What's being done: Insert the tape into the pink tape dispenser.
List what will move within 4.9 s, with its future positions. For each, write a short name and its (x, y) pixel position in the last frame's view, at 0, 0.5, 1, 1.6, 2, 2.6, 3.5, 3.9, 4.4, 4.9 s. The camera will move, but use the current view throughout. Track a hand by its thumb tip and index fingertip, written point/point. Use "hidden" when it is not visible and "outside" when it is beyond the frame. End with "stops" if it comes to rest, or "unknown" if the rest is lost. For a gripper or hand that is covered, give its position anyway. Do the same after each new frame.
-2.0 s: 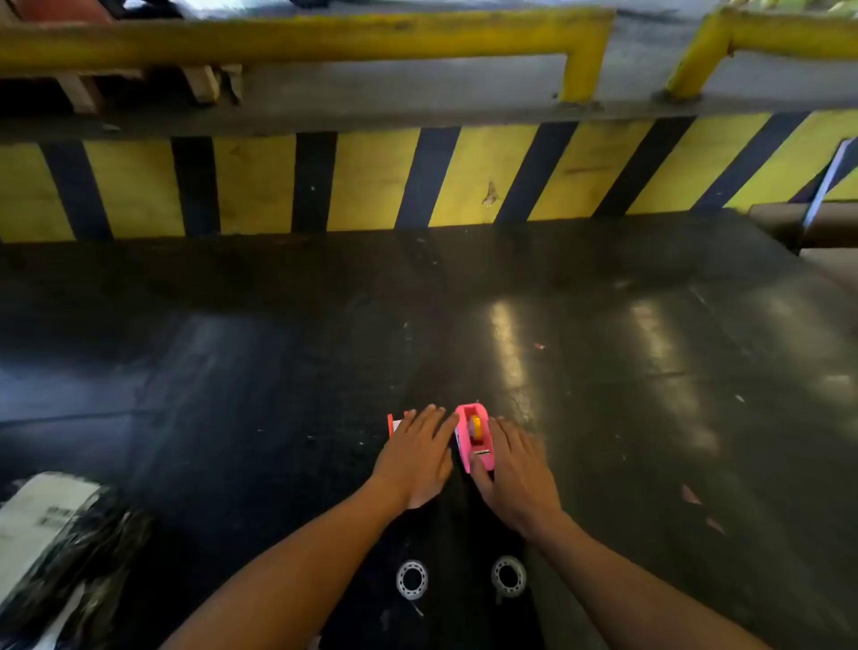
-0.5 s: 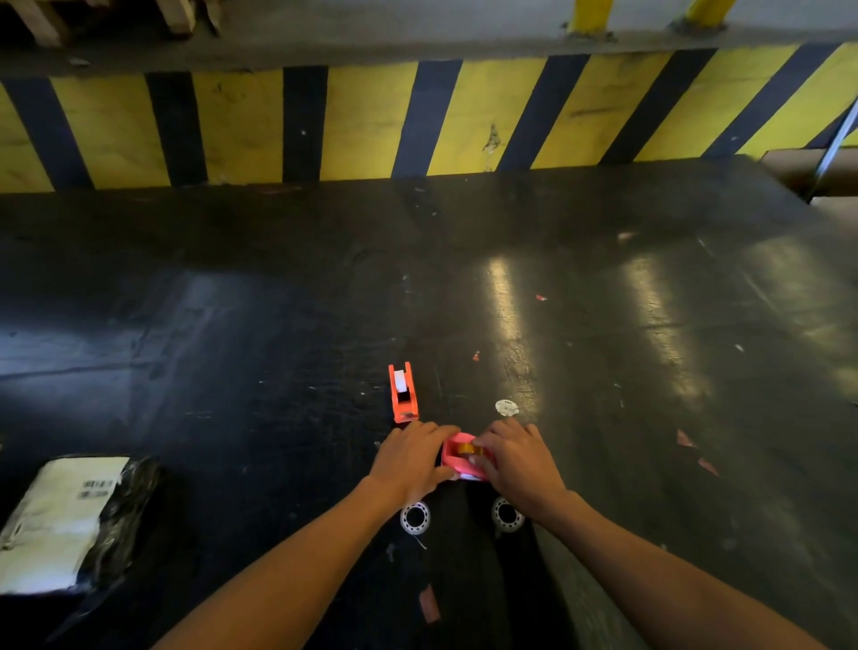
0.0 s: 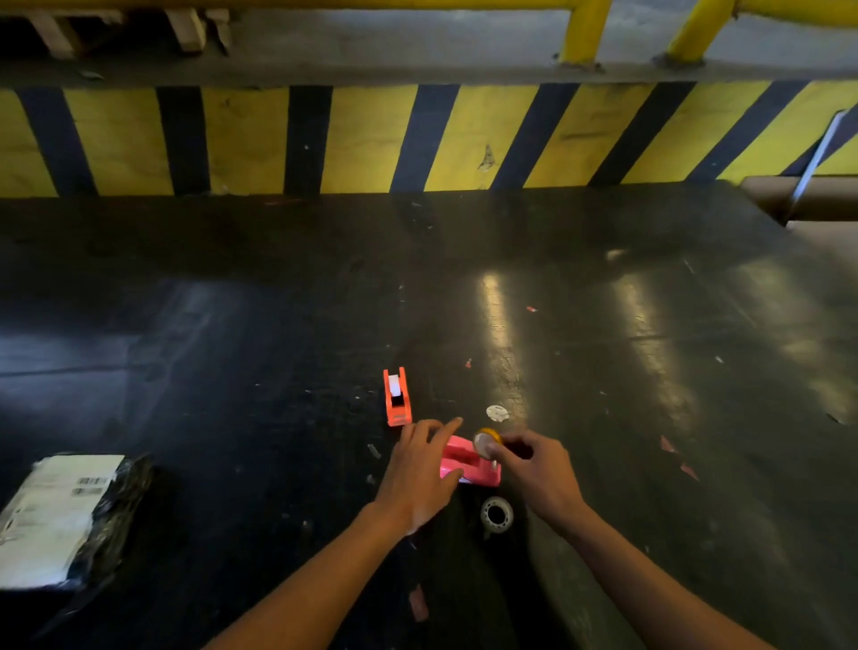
yellowish tape roll: (488, 441) (497, 491) (558, 535) stops
clear tape roll: (497, 515) (497, 515) (497, 515) (472, 505) (461, 487) (460, 493) (465, 496) (464, 469) (464, 449) (459, 452)
small clear plastic spool: (483, 444) (481, 493) (441, 511) (438, 498) (448, 492) hidden hidden hidden hidden hidden
left hand: (463, 468)/(460, 414) (482, 496)/(480, 476) (447, 515)/(442, 495) (439, 498)/(437, 480) (451, 498)/(453, 471) (462, 494)/(448, 474) (462, 504)/(452, 481) (459, 475)/(452, 452) (458, 467)/(454, 437) (458, 462)/(455, 439)
right hand: (485, 442)/(487, 443) (503, 495)/(497, 498) (537, 540)/(557, 531) (469, 506)/(467, 491) (471, 490)/(454, 469) (468, 493)/(451, 475) (469, 502)/(464, 475) (468, 473)/(473, 458) (471, 453)/(472, 444) (459, 460)/(464, 455)

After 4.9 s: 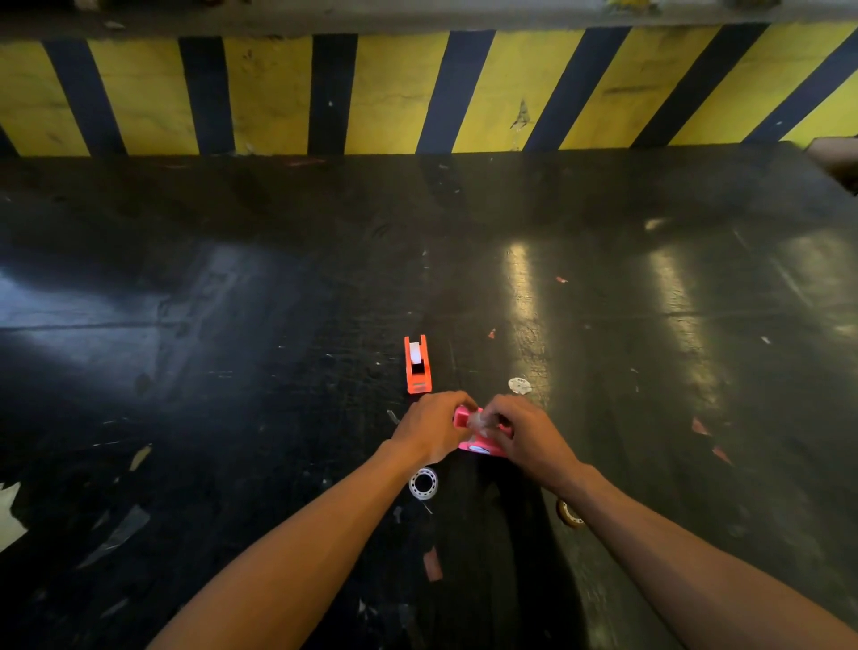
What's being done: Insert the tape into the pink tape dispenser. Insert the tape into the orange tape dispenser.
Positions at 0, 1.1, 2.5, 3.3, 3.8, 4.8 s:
pink tape dispenser: (480, 434) (482, 436) (488, 433) (478, 431) (509, 367) (516, 371)
orange tape dispenser: (417, 365) (417, 365) (417, 365) (417, 365) (417, 365) (453, 376)
clear tape roll: (479, 422) (481, 424) (484, 425) (481, 424) (515, 367) (516, 361)
white tape roll: (416, 352) (416, 352) (416, 352) (416, 352) (416, 352) (454, 365)
left hand: (477, 432)/(475, 410) (477, 428)/(477, 413) (471, 433)/(475, 411) (407, 423)/(403, 387) (404, 433)/(401, 403) (456, 393)/(446, 384)
right hand: (479, 431)/(484, 426) (486, 419)/(483, 421) (522, 466)/(521, 435) (489, 456)/(492, 391) (493, 391)/(527, 373) (464, 374)/(459, 360)

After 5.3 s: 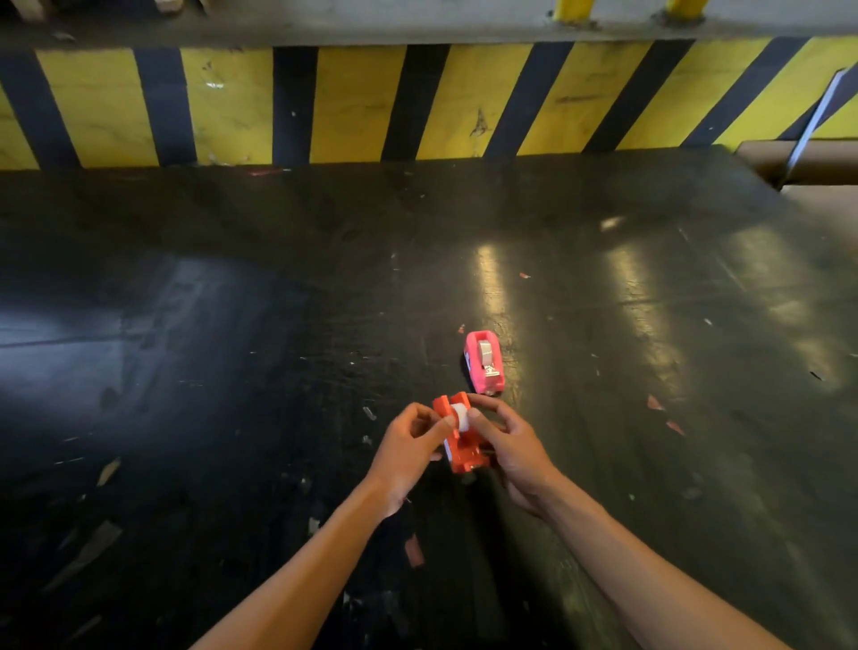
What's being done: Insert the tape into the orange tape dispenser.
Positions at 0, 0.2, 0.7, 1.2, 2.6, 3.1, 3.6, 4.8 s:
orange tape dispenser: (461, 433) (462, 466) (508, 479) (486, 496) (491, 485) (468, 486) (471, 483) (492, 478)
orange dispenser side panel: hidden hidden (454, 503) hidden (434, 535) (434, 535) (434, 535) (455, 472)
clear tape roll: (401, 474) (401, 474) (401, 474) (401, 474) (407, 457) (433, 439) (453, 461) (489, 460)
white tape roll: (460, 417) (464, 450) (505, 462) (479, 482) (355, 544) (355, 544) (355, 544) hidden
left hand: (450, 418)/(449, 421) (462, 450)/(449, 443) (463, 507)/(457, 482) (479, 478)/(472, 451) (421, 464)/(416, 443) (433, 435)/(435, 430) (459, 462)/(457, 439) (467, 454)/(459, 429)
right hand: (465, 411)/(463, 398) (471, 449)/(466, 429) (512, 461)/(507, 441) (485, 476)/(478, 451) (491, 469)/(488, 448) (466, 470)/(471, 443) (470, 467)/(471, 438) (500, 458)/(491, 432)

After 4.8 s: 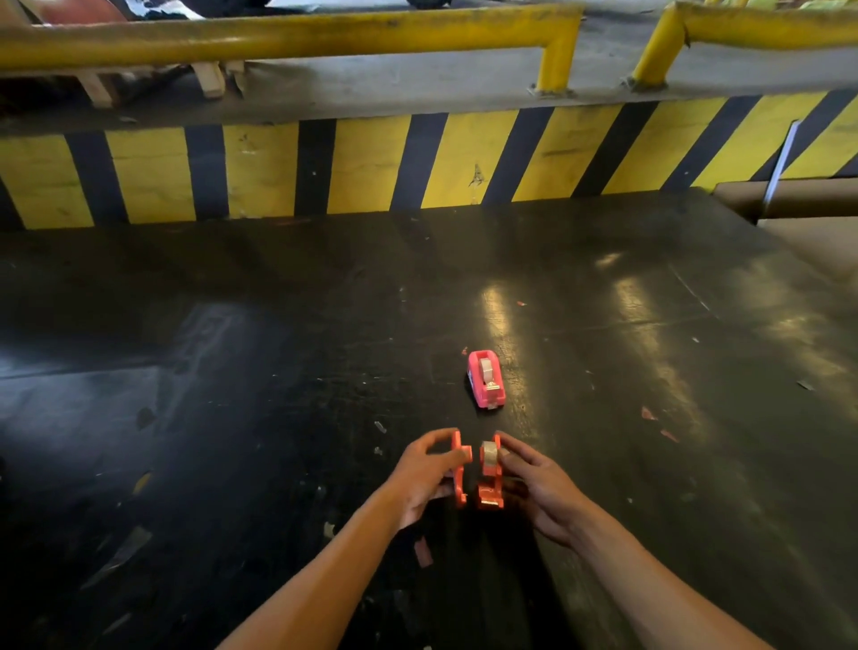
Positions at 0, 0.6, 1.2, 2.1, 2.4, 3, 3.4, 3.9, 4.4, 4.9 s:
orange tape dispenser: (492, 473) (475, 473) (472, 469) (452, 483) (443, 484) (452, 483) (453, 483) (454, 483) (438, 484) (442, 384)
clear tape roll: (489, 458) (476, 454) (468, 449) (444, 476) (441, 477) (443, 475) (443, 477) (443, 477) (439, 476) (441, 422)
left hand: (469, 452)/(462, 431) (468, 455)/(464, 438) (454, 446)/(456, 437) (437, 495)/(440, 461) (437, 493)/(440, 462) (437, 493)/(439, 461) (436, 493)/(437, 459) (436, 495)/(437, 459) (377, 462)/(374, 423) (379, 458)/(360, 426)
right hand: (499, 455)/(491, 434) (483, 451)/(476, 436) (475, 440)/(466, 428) (466, 489)/(467, 464) (452, 464)/(458, 477) (480, 460)/(484, 470) (496, 472)/(497, 480) (496, 483)/(490, 478) (443, 495)/(428, 445) (430, 387)/(442, 360)

